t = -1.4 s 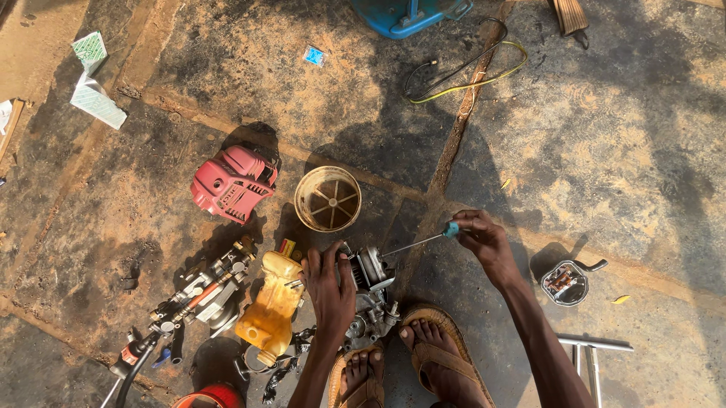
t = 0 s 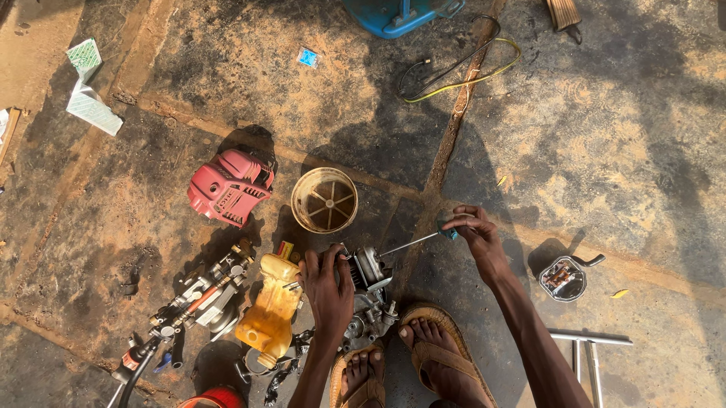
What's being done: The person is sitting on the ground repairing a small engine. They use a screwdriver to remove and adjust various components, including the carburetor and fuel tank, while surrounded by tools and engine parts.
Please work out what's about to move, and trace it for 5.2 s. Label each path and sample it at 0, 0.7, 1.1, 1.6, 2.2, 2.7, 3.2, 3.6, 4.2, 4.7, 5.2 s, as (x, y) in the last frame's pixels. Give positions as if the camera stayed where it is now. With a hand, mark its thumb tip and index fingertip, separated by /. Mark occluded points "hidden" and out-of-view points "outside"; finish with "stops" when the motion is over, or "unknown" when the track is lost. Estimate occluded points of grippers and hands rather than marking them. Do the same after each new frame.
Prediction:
blue-handled screwdriver: (425, 238) (423, 237) (424, 238) (422, 236) (424, 237) (446, 266) (454, 287) (491, 276) (479, 253) (505, 296) (463, 309)
small grey metal engine block: (365, 295) (364, 297) (364, 297) (362, 293) (359, 294) (369, 298) (371, 302) (371, 304) (375, 304) (387, 294) (394, 289)
left hand: (342, 259)/(341, 250) (341, 261)/(340, 251) (344, 261)/(328, 247) (347, 254)/(324, 244) (351, 254)/(329, 239) (372, 257)/(348, 240) (385, 264)/(365, 243) (386, 265)/(366, 241) (400, 278)/(386, 247) (399, 267)/(384, 243) (406, 271)/(385, 243)
right hand: (452, 229)/(446, 224) (454, 234)/(450, 228) (453, 227)/(444, 220) (454, 233)/(450, 210) (450, 239)/(449, 225) (479, 269)/(473, 246) (487, 310)/(472, 297) (483, 312)/(476, 294) (491, 281)/(496, 256) (492, 298)/(489, 294) (469, 316)/(464, 310)

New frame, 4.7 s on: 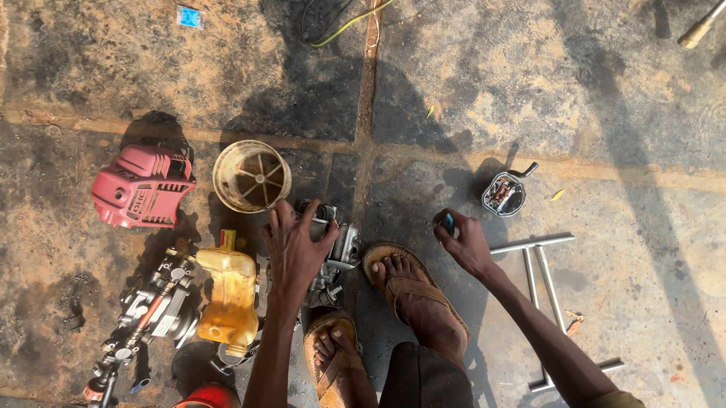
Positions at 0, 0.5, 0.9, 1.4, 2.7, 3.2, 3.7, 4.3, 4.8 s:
blue-handled screwdriver: (448, 223) (411, 246) (408, 245) (406, 246) (397, 260) (405, 244) (397, 255) stops
left hand: (335, 224)/(316, 203) (344, 226)/(317, 203) (348, 231)/(318, 204) stops
right hand: (436, 229)/(433, 225) (418, 251)/(413, 246) (413, 247)/(408, 243) (406, 251)/(402, 255) (418, 270)/(411, 239) (422, 264)/(425, 244) (413, 265)/(404, 259) (418, 248)/(400, 256) (418, 243)/(400, 254)

